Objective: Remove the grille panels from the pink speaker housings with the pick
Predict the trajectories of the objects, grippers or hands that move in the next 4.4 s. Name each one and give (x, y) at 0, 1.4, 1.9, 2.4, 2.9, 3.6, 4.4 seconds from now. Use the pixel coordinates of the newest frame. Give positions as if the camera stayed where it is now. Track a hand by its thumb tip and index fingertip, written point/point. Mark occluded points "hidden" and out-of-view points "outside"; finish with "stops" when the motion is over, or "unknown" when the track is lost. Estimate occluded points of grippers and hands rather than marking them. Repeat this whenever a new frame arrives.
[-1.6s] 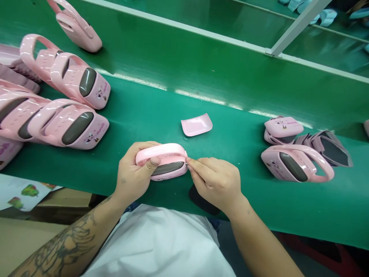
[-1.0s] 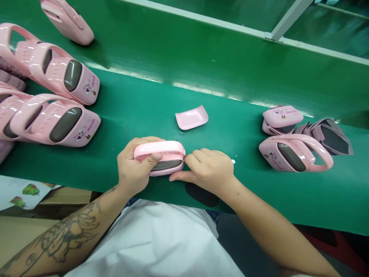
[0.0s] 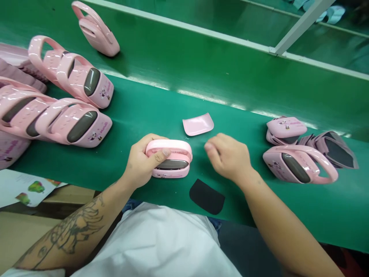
pink speaker housing with handle: (170, 158) (174, 155) (177, 161) (179, 163) (179, 165) (178, 160) (172, 162)
left hand: (169, 149)/(166, 144) (181, 169)/(164, 132) (177, 177)/(167, 141) (175, 179)/(169, 144) (170, 179)/(178, 144) (169, 166)/(168, 140) (173, 179)/(173, 133)
right hand: (202, 146)/(207, 149) (180, 168)/(186, 142) (173, 176)/(185, 154) (171, 178)/(186, 159) (175, 181)/(189, 160) (176, 173)/(190, 147) (172, 179)/(173, 141)

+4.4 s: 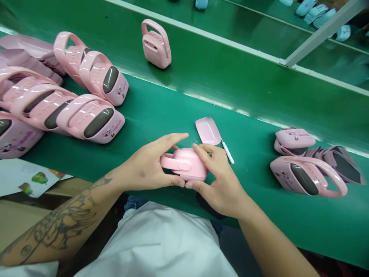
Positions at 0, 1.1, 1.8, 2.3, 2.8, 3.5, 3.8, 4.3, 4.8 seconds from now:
pink speaker housing with handle: (186, 164) (175, 161) (160, 156) (163, 163) (156, 156) hidden hidden hidden hidden
left hand: (185, 181)/(187, 135) (191, 175)/(193, 144) (199, 172)/(193, 152) (200, 171)/(194, 151) (187, 170)/(185, 138) (198, 172)/(196, 130) (195, 163)/(187, 121) (205, 172)/(201, 123) (205, 157)/(206, 107)
right hand: (184, 181)/(189, 143) (192, 164)/(196, 138) (193, 168)/(188, 145) (196, 169)/(188, 147) (191, 155)/(186, 135) (231, 184)/(237, 134) (233, 173)/(224, 132) (224, 183)/(233, 138) (215, 161)/(240, 135)

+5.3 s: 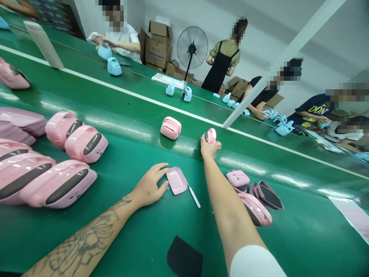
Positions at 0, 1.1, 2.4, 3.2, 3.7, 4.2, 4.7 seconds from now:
pink speaker housing with handle: (210, 137) (225, 144) stops
pink speaker housing with handle: (171, 129) (171, 129) (171, 129) (171, 129) (171, 129) (171, 129) (228, 129)
pink grille panel: (176, 180) (171, 188) (173, 181) (171, 180) (171, 178) (221, 162) (224, 162)
black mesh pad: (184, 258) (193, 221) (175, 177) (171, 178) (171, 176) (224, 160) (228, 161)
left hand: (168, 182)/(173, 171) (171, 174)/(173, 168) (171, 178)/(170, 172) (166, 180)/(167, 167) (169, 168)/(168, 158) (204, 140)/(184, 128) (206, 137)/(196, 124)
right hand: (208, 134)/(213, 135) (192, 195)/(190, 192) (180, 175)/(181, 169) (178, 176)/(179, 180) (188, 167)/(168, 171) (237, 162)/(220, 151) (240, 162)/(224, 152)

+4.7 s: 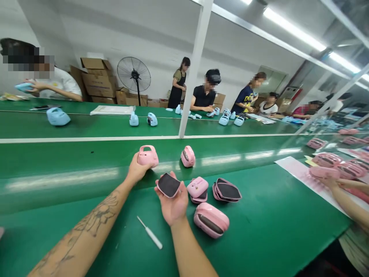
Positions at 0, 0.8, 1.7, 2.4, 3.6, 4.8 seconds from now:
pink speaker housing with handle: (148, 157) (130, 204) (114, 234) (118, 231) stops
left hand: (152, 162)/(141, 151) (124, 229)/(118, 190) (103, 243)/(112, 212) (108, 237)/(112, 212) (107, 240)/(107, 213) (109, 232)/(113, 217)
right hand: (181, 179)/(169, 173) (139, 203)/(136, 195) outside/(109, 216) (106, 270)/(113, 214) (100, 273)/(102, 222) outside/(107, 217)

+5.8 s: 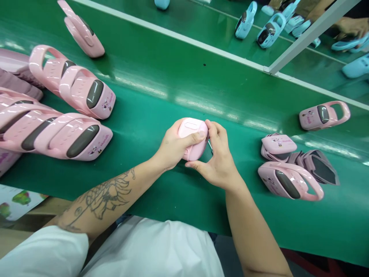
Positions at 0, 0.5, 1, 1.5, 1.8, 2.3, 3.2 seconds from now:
pink speaker housing with handle: (193, 138) (202, 123) (207, 125) (209, 129) (208, 128) (188, 136) (193, 135)
pink grille panel: hidden (207, 133) (201, 141) (202, 146) (203, 145) (199, 148) (193, 152)
left hand: (206, 131)/(197, 124) (198, 147)/(188, 101) (198, 134)/(198, 105) (196, 141)/(195, 112) (199, 138)/(199, 112) (144, 90)/(186, 124) (155, 106)/(178, 121)
right hand: (183, 163)/(204, 119) (227, 131)/(198, 121) (216, 142)/(210, 118) (219, 146)/(217, 119) (218, 143)/(214, 120) (179, 160)/(203, 127) (239, 140)/(204, 117)

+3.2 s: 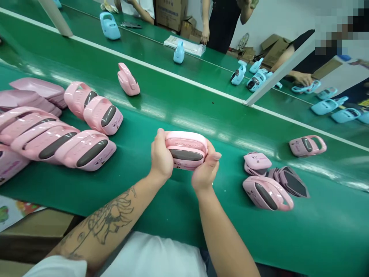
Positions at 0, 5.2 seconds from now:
pink speaker housing with handle: (186, 150) (244, 125)
left hand: (159, 128)/(175, 139) (78, 148)/(74, 128)
right hand: (217, 154)/(195, 137) (134, 171)/(149, 146)

